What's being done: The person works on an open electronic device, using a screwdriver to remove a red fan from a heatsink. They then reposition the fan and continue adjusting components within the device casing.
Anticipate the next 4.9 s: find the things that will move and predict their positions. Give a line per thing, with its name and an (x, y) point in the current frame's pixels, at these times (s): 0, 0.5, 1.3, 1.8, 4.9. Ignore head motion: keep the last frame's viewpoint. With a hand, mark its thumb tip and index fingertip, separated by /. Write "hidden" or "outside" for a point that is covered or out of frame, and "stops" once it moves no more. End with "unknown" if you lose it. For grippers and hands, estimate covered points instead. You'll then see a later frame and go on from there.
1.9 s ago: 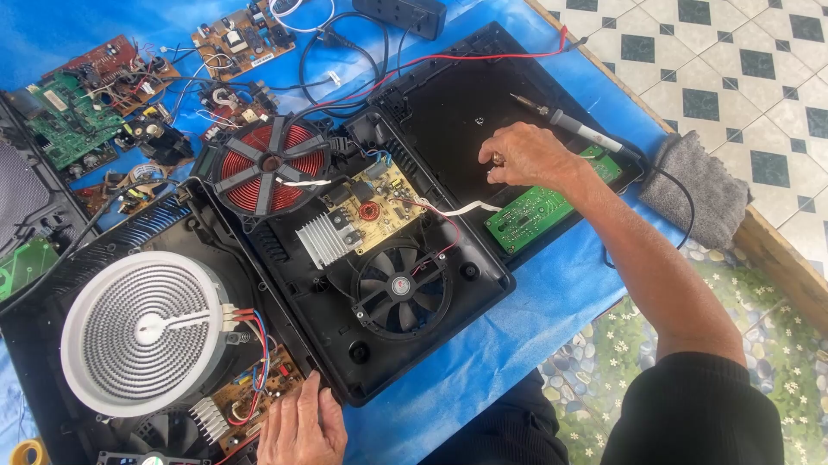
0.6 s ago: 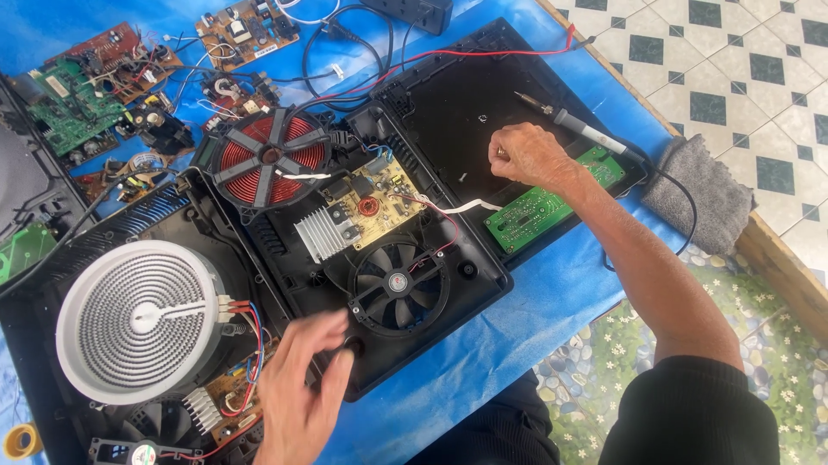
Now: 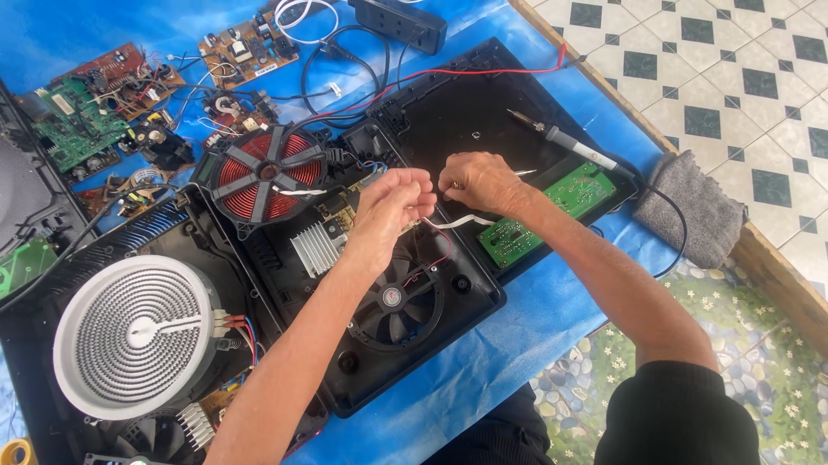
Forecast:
clear-handled tester screwdriver: (498, 177) (514, 160) hidden hidden hidden
left hand: (417, 184)/(427, 177) (430, 145)/(443, 153) (448, 160)/(456, 164) (441, 159)/(455, 163) outside
right hand: (446, 196)/(446, 191) (455, 165)/(458, 163) (490, 179)/(495, 175) (474, 168)/(472, 164) unknown

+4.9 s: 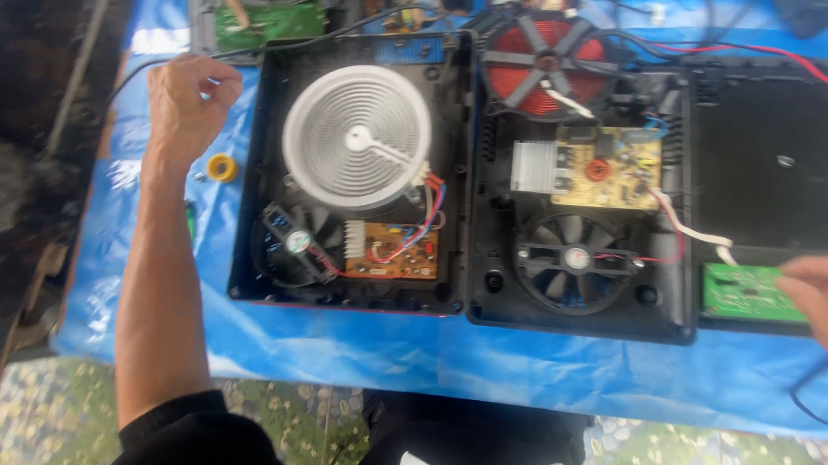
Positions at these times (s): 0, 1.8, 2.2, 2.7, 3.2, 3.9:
clear-handled tester screwdriver: hidden (806, 65) hidden hidden hidden outside
red and black multimeter test leads: (737, 49) (778, 74) (813, 20) hidden hidden outside
left hand: (231, 88)/(243, 83) (603, 105)/(609, 85) (598, 111)/(609, 84) (601, 106)/(616, 79) (607, 106)/(626, 72) (504, 48)/(500, 16)

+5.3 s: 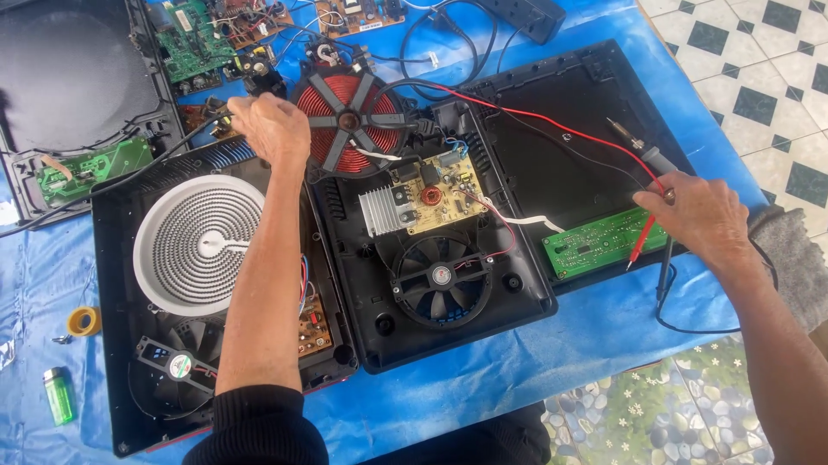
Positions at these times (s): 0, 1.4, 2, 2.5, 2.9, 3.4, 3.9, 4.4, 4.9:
red copper coil in black spoked frame: (347, 120) (351, 124) (370, 132) (390, 124) (406, 122) (416, 140) (408, 143) (423, 150) (436, 162)
clear-handled tester screwdriver: hidden hidden (466, 69) (473, 84) (481, 102) (512, 129) (536, 178) (519, 193) (523, 204)
red and black multimeter test leads: (589, 138) (566, 145) stops
left hand: (284, 118)/(290, 115) (322, 99)/(320, 102) (318, 130)/(328, 121) (352, 126)/(358, 117) (365, 121)/(368, 110) (393, 156)/(395, 139) (394, 158)/(395, 150) (412, 172)/(414, 156) (431, 199)/(428, 174)
right hand: (636, 193)/(655, 198) (390, 98)/(397, 89) (418, 61)/(423, 57) (400, 91)/(392, 81) (449, 128)/(434, 119) (451, 134)/(446, 122) (476, 172)/(471, 164) (455, 189)/(454, 186) (461, 201)/(454, 199)

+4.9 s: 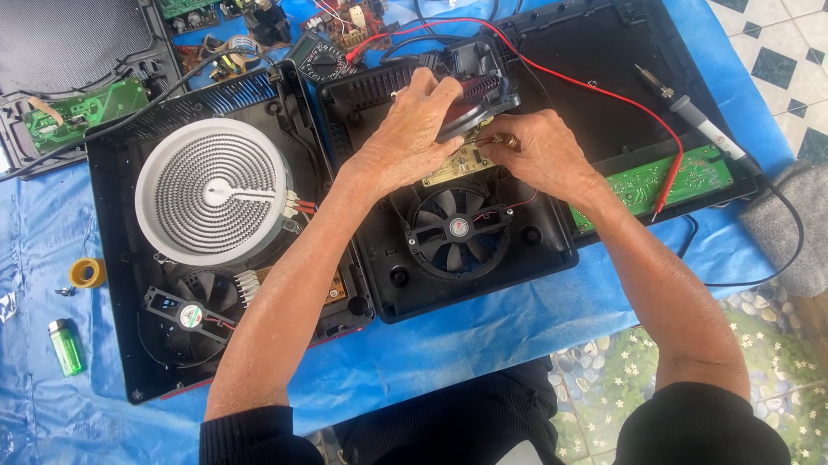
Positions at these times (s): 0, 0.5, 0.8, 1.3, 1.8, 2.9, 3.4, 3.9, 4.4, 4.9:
red copper coil in black spoked frame: (463, 103) (473, 116) (469, 114) (465, 115) (445, 118) (437, 129) (435, 123) (434, 120) (436, 116) (430, 112)
clear-handled tester screwdriver: (553, 150) (560, 162) (565, 169) (527, 176) (517, 187) (508, 206) (509, 207) (509, 213) (564, 202) (631, 138)
left hand: (457, 144)/(455, 115) (492, 169)/(490, 105) (488, 172)/(489, 105) (476, 181)/(475, 105) (410, 102)/(399, 116) (357, 165)/(349, 147) (374, 155)/(385, 159) (393, 130)/(386, 146) (380, 140)/(382, 147) (378, 144)/(371, 152)
right hand: (487, 148)/(479, 146) (505, 160)/(511, 164) (533, 143)/(512, 140) (512, 89)/(501, 103) (500, 112)/(501, 113) (499, 126)/(511, 136) (507, 129)/(489, 129) (508, 132)/(486, 135) (499, 139)/(498, 153) (613, 104)/(615, 136)

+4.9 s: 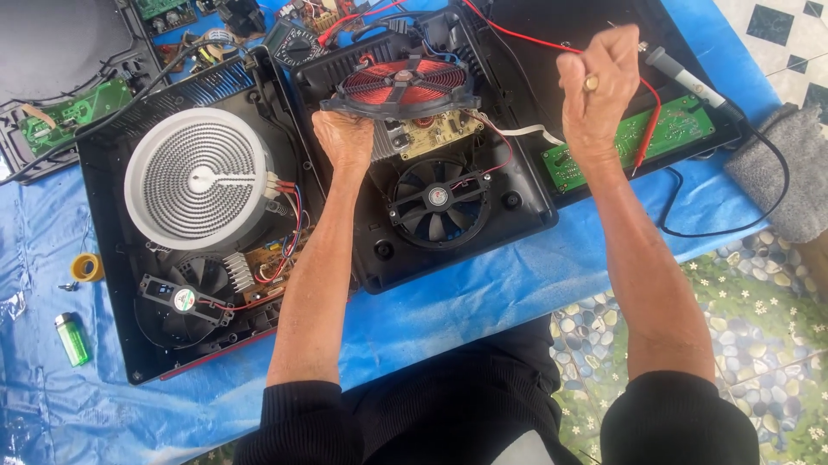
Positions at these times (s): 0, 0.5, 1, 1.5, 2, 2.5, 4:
red copper coil in black spoked frame: (402, 84) (403, 82) (398, 91) (388, 75) (384, 69) (380, 67) (376, 66)
clear-handled tester screwdriver: (593, 83) (559, 102) (580, 94) stops
left hand: (355, 120)/(347, 127) (375, 106)/(365, 101) (365, 104)/(364, 101) (360, 96)/(358, 94) (363, 91)/(366, 97) (361, 97)/(369, 106) (391, 96)/(392, 94)
right hand: (571, 48)/(578, 84) (549, 109)/(554, 118) (454, 134)/(464, 121) (407, 140)/(385, 102) (397, 110)/(385, 81) (422, 135)/(402, 120) (426, 68)/(423, 63)

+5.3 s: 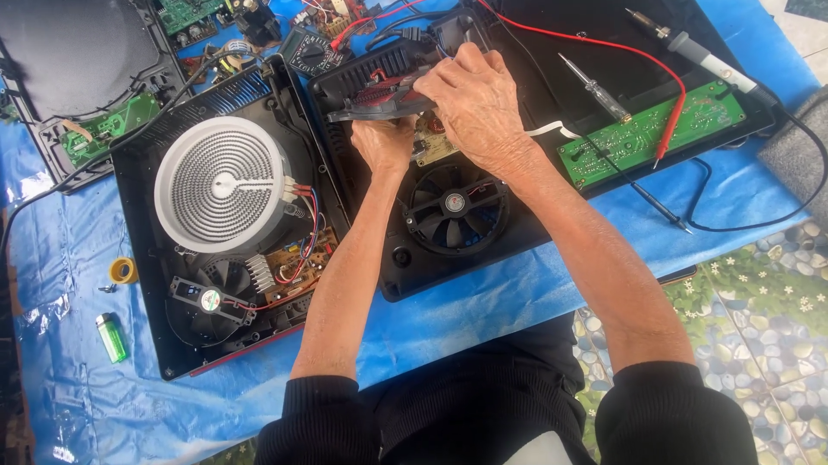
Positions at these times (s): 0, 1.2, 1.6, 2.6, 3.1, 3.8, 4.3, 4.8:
red copper coil in black spoked frame: (392, 98) (388, 102) (388, 103) (392, 98) (410, 103) (430, 95) (431, 94) (429, 102)
left hand: (407, 112)/(395, 109) (384, 108)/(388, 101) (377, 122)/(387, 123) (349, 124)/(358, 104) (369, 143)/(379, 116) (391, 142)/(399, 106) (377, 140)/(384, 114) (377, 160)/(386, 125)
right hand: (449, 85)/(426, 86) (426, 94)/(422, 98) (426, 92)/(420, 100) (436, 91)/(421, 97) (455, 90)/(433, 101) (460, 184)/(432, 169) (432, 147)/(403, 114) (428, 143)/(401, 116)

